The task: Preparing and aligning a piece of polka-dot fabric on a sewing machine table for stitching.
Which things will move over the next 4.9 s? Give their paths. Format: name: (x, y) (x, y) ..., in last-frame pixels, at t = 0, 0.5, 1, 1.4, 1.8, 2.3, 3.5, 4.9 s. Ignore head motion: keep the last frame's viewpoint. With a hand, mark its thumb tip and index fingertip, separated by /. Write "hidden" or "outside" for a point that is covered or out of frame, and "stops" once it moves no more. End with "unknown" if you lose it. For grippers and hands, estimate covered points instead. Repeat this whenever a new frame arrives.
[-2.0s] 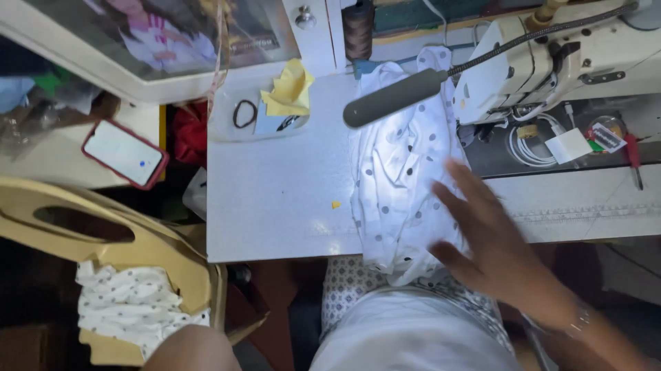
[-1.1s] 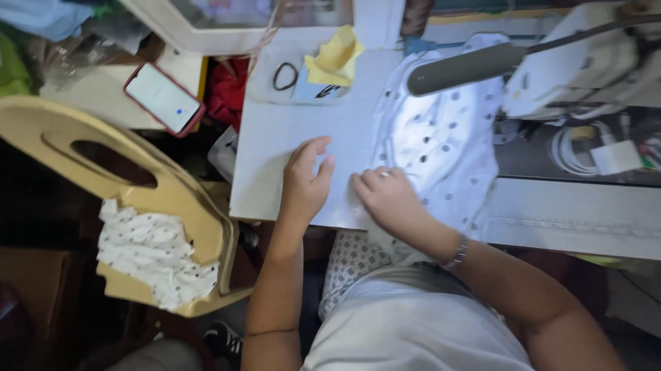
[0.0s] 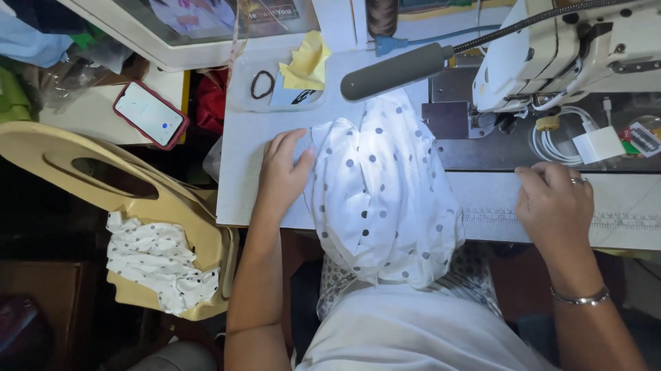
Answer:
white polka-dot fabric: (384, 196) (394, 190) (344, 252) (424, 236) (401, 225) (429, 230) (435, 224) (436, 235)
left hand: (310, 152)/(306, 132) (380, 91)/(377, 83) (328, 271)/(327, 264) (406, 159)/(402, 166) (403, 144)/(404, 147) (420, 157)/(423, 161) (400, 195)/(421, 188) (423, 207)/(429, 188)
right hand: (538, 182)/(519, 170) (402, 100)/(405, 74) (437, 287)/(416, 267) (502, 263)/(495, 244) (450, 237)/(458, 228) (498, 234)/(502, 228) (510, 181)/(510, 164) (435, 180)/(432, 182)

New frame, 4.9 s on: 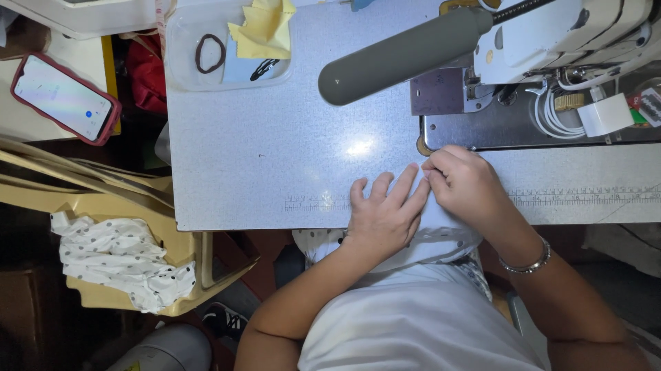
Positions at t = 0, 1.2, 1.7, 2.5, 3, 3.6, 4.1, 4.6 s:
white polka-dot fabric: (434, 235) (434, 237) (433, 238) (427, 248) (439, 273) (430, 236) (410, 252) (437, 246)
left hand: (419, 206)/(425, 183) (422, 207)/(429, 188) (424, 207)/(431, 188) (411, 210)/(418, 205) (401, 270)/(409, 245) (347, 180)/(352, 177) (405, 211)/(416, 213) (380, 226)/(384, 200)
right hand: (430, 170)/(427, 173) (430, 163)/(423, 172) (430, 170)/(428, 176) (424, 195)/(426, 191) (515, 283)/(502, 271) (536, 229)/(527, 218) (385, 260)/(374, 258) (491, 273)/(468, 248)

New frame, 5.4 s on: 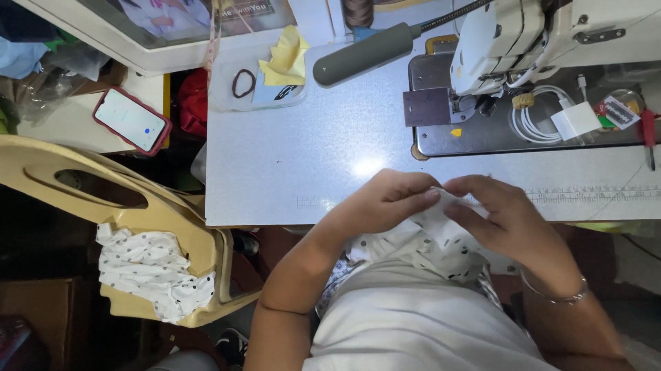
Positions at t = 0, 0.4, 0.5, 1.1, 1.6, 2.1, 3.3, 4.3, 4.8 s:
white polka-dot fabric: (429, 237) (429, 236) (424, 236) (431, 224) (437, 219) (433, 233) (424, 229) stops
small yellow tailor's chalk: (456, 132) (456, 132) (456, 132) (456, 132) (451, 137) (400, 181) (399, 181) hidden hidden
left hand: (434, 195)/(439, 204) (381, 249)/(379, 256) (373, 247)/(372, 248) (417, 226)/(410, 195) (417, 218)/(411, 188) (420, 227)/(412, 191) (408, 227)/(400, 193) stops
right hand: (456, 209)/(453, 189) (439, 176)/(439, 182) (424, 177)/(426, 179) (432, 153)/(436, 142) (457, 139)/(455, 135) (407, 178)/(403, 179) (409, 180)/(404, 165) (407, 178)/(400, 163) (405, 175)/(401, 159)

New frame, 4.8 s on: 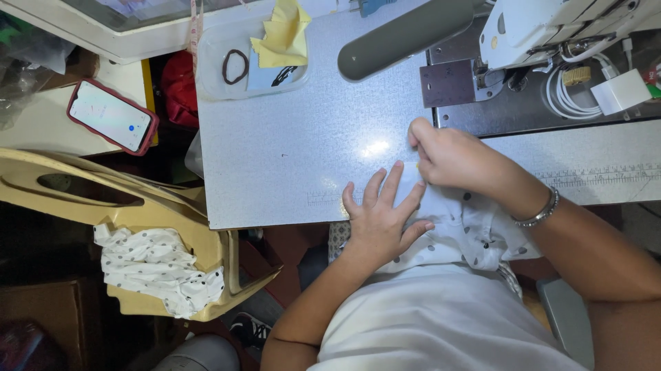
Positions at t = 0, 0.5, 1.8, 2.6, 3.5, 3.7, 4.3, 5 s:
white polka-dot fabric: (454, 227) (457, 220) (402, 250) (393, 236) (388, 227) (388, 227) (382, 243) (418, 219)
left hand: (433, 225)/(422, 187) (433, 225)/(421, 189) (341, 229)/(345, 233) (302, 213)/(309, 211) (306, 218)/(308, 211) (307, 218)/(308, 214) (301, 210)/(304, 216) (309, 211)/(311, 217)
right hand: (425, 166)/(419, 147) (434, 148)/(428, 131) (403, 221)/(400, 219) (418, 221)/(416, 222) (412, 193)/(411, 195) (413, 192)/(410, 194) (423, 259)/(425, 256) (524, 186)/(524, 174)

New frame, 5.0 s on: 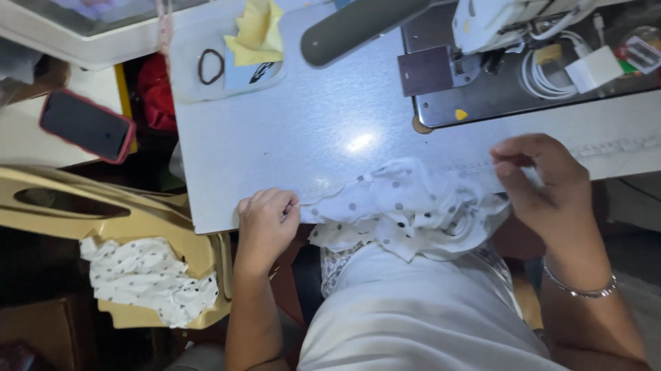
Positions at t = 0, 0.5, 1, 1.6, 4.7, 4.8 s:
white polka-dot fabric: (403, 208) (407, 224) (429, 206) (442, 204) (433, 204) (435, 204)
left hand: (293, 208)/(296, 213) (295, 206)/(298, 208) (295, 207)/(296, 212) (294, 208)/(296, 213) (286, 197)/(283, 188) (283, 198)/(280, 190)
right hand: (502, 167)/(501, 155) (505, 227)/(497, 213) (543, 167)/(550, 173) (586, 169)/(565, 163) unknown

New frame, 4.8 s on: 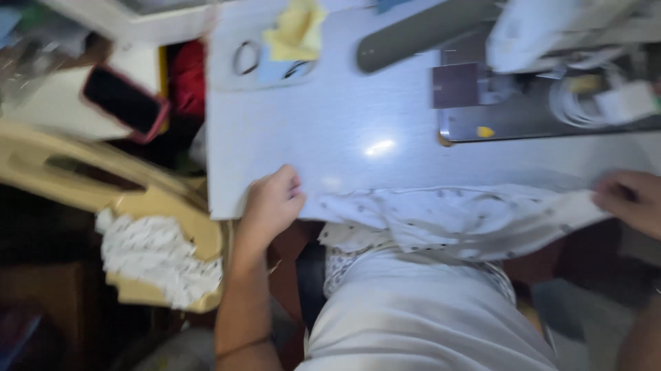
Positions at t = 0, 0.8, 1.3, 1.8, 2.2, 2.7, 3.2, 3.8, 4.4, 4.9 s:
white polka-dot fabric: (444, 220) (440, 221) (432, 221) (356, 203) (422, 206) (422, 202) (425, 208) (431, 207) stops
small yellow tailor's chalk: (485, 132) (485, 132) (485, 132) (485, 132) (486, 134) (486, 137) (433, 153) (433, 149) (429, 155) (431, 143)
left hand: (297, 195)/(295, 187) (300, 201)/(296, 198) (287, 200)/(282, 198) (219, 161)/(215, 157) (423, 168)/(432, 161) (417, 158)/(414, 166) (418, 164)/(418, 160) (422, 176)/(431, 166) (416, 185)/(433, 165) (415, 187)/(433, 167)
right hand: (594, 197)/(596, 197) (589, 199)/(591, 209) (579, 197)/(578, 206) (476, 163)/(484, 169) (456, 140)/(458, 141) (487, 141)/(486, 140) (437, 149)/(433, 149) (436, 148)/(436, 147) (432, 152)/(437, 155) (430, 143)/(435, 142)

